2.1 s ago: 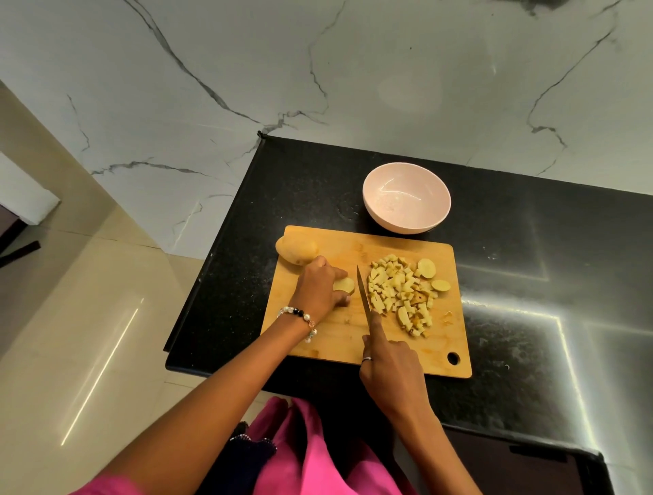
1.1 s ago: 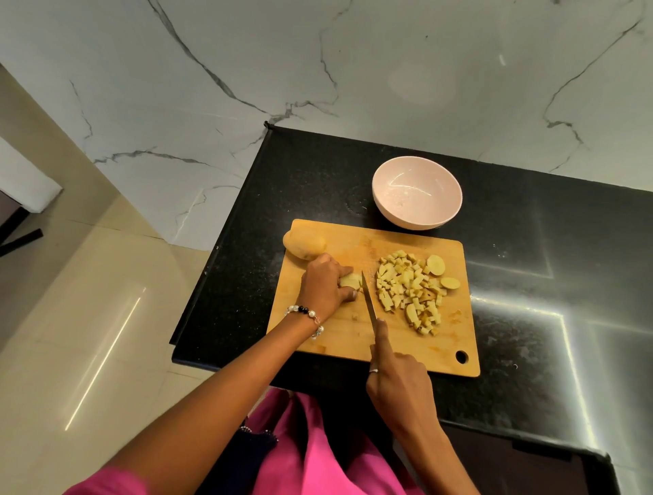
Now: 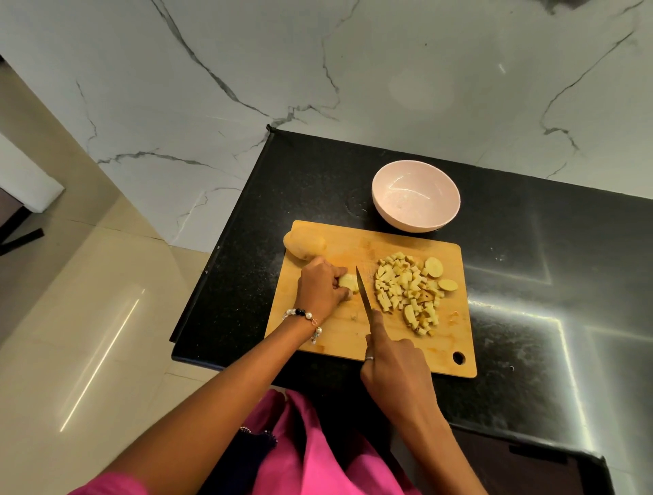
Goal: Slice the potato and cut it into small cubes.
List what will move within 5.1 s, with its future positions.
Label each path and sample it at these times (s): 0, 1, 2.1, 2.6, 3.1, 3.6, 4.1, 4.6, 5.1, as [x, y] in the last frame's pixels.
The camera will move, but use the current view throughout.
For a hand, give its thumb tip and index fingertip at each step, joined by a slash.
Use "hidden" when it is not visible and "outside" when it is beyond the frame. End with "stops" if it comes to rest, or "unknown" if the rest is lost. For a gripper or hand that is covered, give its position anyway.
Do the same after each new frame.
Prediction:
knife with yellow handle: [367, 304] [359, 315] [344, 312] [375, 299] [434, 294] [465, 318] [454, 306] [391, 296] [364, 299]
round potato slice: [348, 283] [351, 282] [350, 283] [376, 275] hidden hidden hidden hidden hidden
round potato slice: [434, 267] [434, 267] [434, 267] [434, 267] [434, 267] [436, 270] [429, 249] [351, 284] [349, 283]
left hand: [352, 291]/[344, 265] [351, 289]/[345, 269] [328, 275]/[329, 265] [322, 269]/[326, 260] [377, 248]/[379, 243] [441, 266]/[437, 255] [430, 250]/[422, 238] [355, 303]/[353, 291] [354, 287]/[348, 264]
right hand: [371, 336]/[378, 295] [366, 364]/[370, 311] [353, 348]/[356, 303] [379, 334]/[387, 292] [439, 321]/[447, 292] [460, 340]/[470, 314] [449, 329]/[461, 305] [389, 320]/[396, 294] [366, 328]/[373, 290]

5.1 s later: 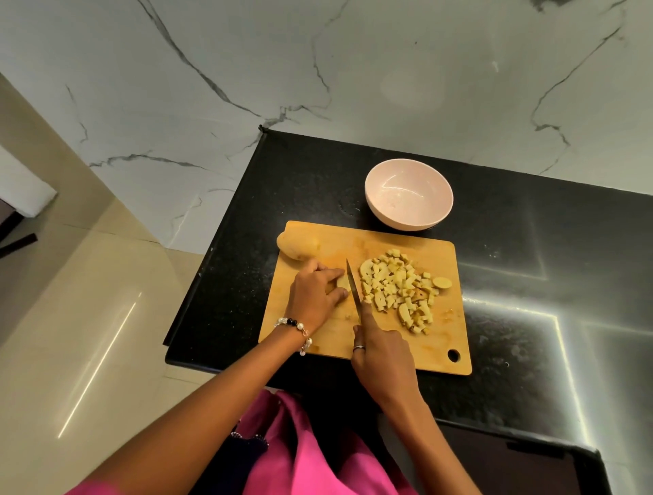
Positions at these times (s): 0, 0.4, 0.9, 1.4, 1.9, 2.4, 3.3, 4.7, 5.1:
knife with yellow handle: [358, 298] [353, 296] [353, 298] [350, 306] [348, 297] [349, 312] [363, 306] [352, 297] [349, 295]
right hand: [361, 327]/[368, 288] [354, 341]/[361, 292] [356, 330]/[363, 291] [351, 353]/[358, 302] [353, 331]/[359, 288] [350, 351]/[361, 305] [362, 336]/[372, 298] [355, 326]/[363, 288] [356, 338]/[359, 290]

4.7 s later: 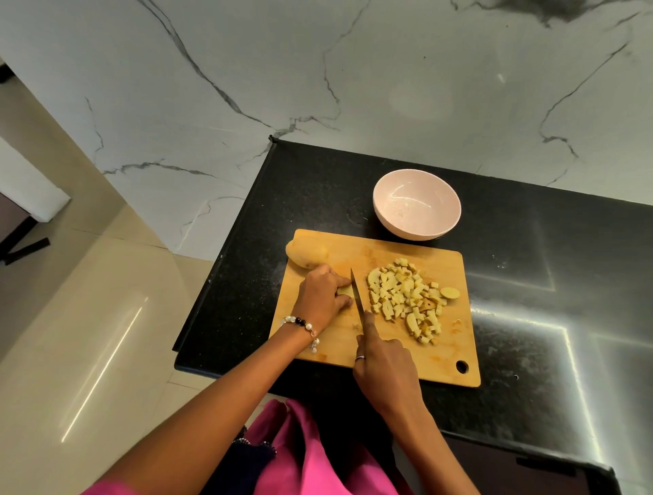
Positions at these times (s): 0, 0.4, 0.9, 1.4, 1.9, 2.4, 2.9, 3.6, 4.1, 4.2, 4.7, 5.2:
knife with yellow handle: [360, 306] [357, 304] [355, 307] [353, 317] [351, 307] [348, 316] [343, 312] [390, 305] [459, 316] [474, 324] [481, 328] [435, 307]
small potato end slice: [450, 293] [450, 293] [450, 293] [450, 293] [450, 293] [450, 293] [450, 293] [450, 293] [450, 293] [450, 293] [455, 285] [358, 288]
left hand: [353, 296]/[349, 273] [354, 298]/[349, 277] [347, 301]/[343, 277] [349, 296]/[344, 279] [342, 295]/[338, 280] [345, 293]/[340, 281] [324, 286]/[324, 276] [317, 276]/[320, 268] [398, 270]/[397, 265] [430, 277]/[428, 270] [467, 285]/[458, 278] [375, 293]/[362, 280]
right hand: [363, 335]/[370, 298] [363, 347]/[367, 300] [359, 335]/[366, 297] [361, 366]/[366, 314] [356, 338]/[360, 296] [355, 364]/[358, 311] [349, 341]/[354, 300] [391, 325]/[398, 300] [458, 339]/[464, 314] [471, 346]/[475, 323] [477, 350]/[483, 326] [433, 330]/[443, 304]

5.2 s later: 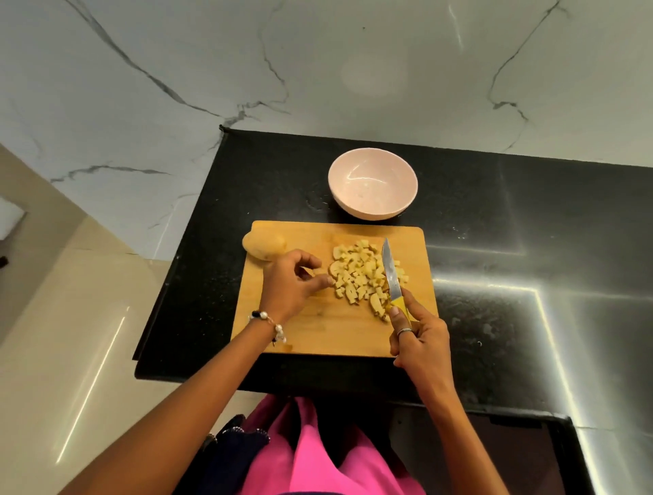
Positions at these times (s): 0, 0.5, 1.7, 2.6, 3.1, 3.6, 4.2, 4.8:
knife with yellow handle: [394, 285] [342, 291] [321, 305] [315, 293] [317, 299] [315, 299] [316, 309] [311, 298]
left hand: [334, 277]/[321, 266] [312, 288]/[311, 266] [316, 288]/[310, 277] [312, 286]/[309, 277] [310, 287]/[306, 275] [311, 285]/[307, 277] [310, 289]/[305, 278] [306, 288]/[303, 279]
right hand: [393, 308]/[402, 282] [344, 315]/[349, 286] [326, 349]/[330, 300] [323, 332]/[324, 288] [323, 334]/[330, 290] [324, 333]/[327, 286] [324, 354]/[328, 303] [322, 338]/[325, 288]

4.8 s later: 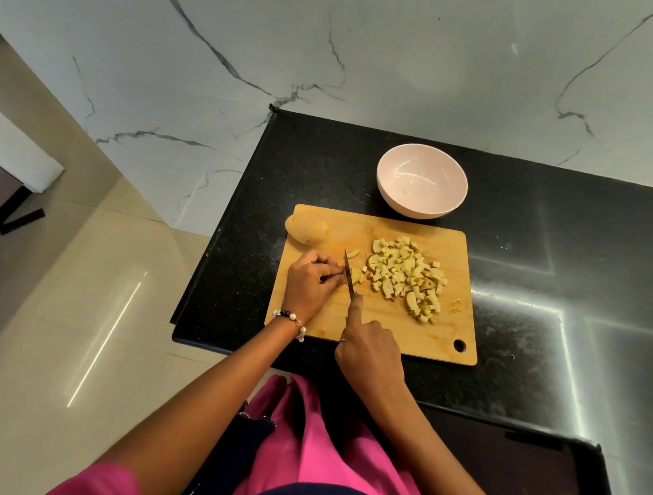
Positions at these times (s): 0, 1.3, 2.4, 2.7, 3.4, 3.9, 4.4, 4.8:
knife with yellow handle: [351, 288] [377, 299] [359, 289] [355, 284] [351, 284] [352, 305] [376, 297] [357, 301]
small potato end slice: [346, 272] [350, 266] [344, 262] [345, 260] [341, 264] [343, 266] [346, 263] [348, 259]
left hand: [344, 278]/[341, 268] [351, 269]/[348, 248] [343, 272]/[345, 245] [344, 268]/[342, 241] [338, 268]/[330, 238] [339, 268]/[329, 242] [342, 243]/[349, 238] [337, 243]/[354, 228]
right hand: [358, 328]/[365, 280] [377, 327]/[384, 293] [365, 317]/[370, 281] [362, 318]/[364, 273] [359, 318]/[362, 274] [362, 352]/[364, 300] [379, 326]/[389, 291] [362, 326]/[367, 291]

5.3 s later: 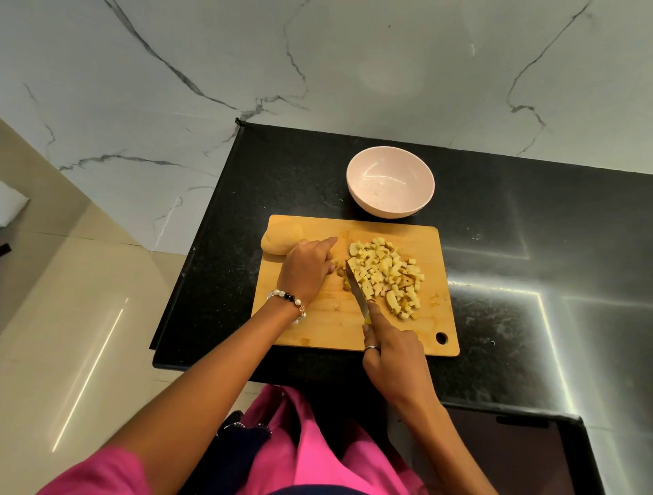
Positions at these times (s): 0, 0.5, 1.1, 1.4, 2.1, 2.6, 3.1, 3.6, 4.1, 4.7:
knife with yellow handle: [360, 297] [351, 284] [352, 283] [340, 285] [332, 288] [329, 285] [328, 287] [317, 300] [367, 285] [428, 290]
small potato end slice: [338, 269] [326, 266] [329, 267] [325, 270] [324, 267] [319, 268] [320, 269] [323, 273] hidden hidden
left hand: [333, 262]/[334, 235] [325, 257]/[325, 249] [332, 261]/[330, 255] [327, 265]/[323, 253] [324, 261]/[323, 260] [315, 261]/[315, 255] [316, 258]/[316, 257] [295, 265]/[298, 258] [313, 267]/[319, 261] [349, 254]/[347, 235]
right hand: [366, 321]/[369, 290] [356, 309]/[360, 275] [356, 304]/[360, 274] [345, 307]/[351, 274] [344, 330]/[345, 281] [338, 311]/[340, 271] [342, 341]/[340, 293] [328, 328]/[331, 288] [373, 317]/[378, 279] [427, 314]/[434, 296]

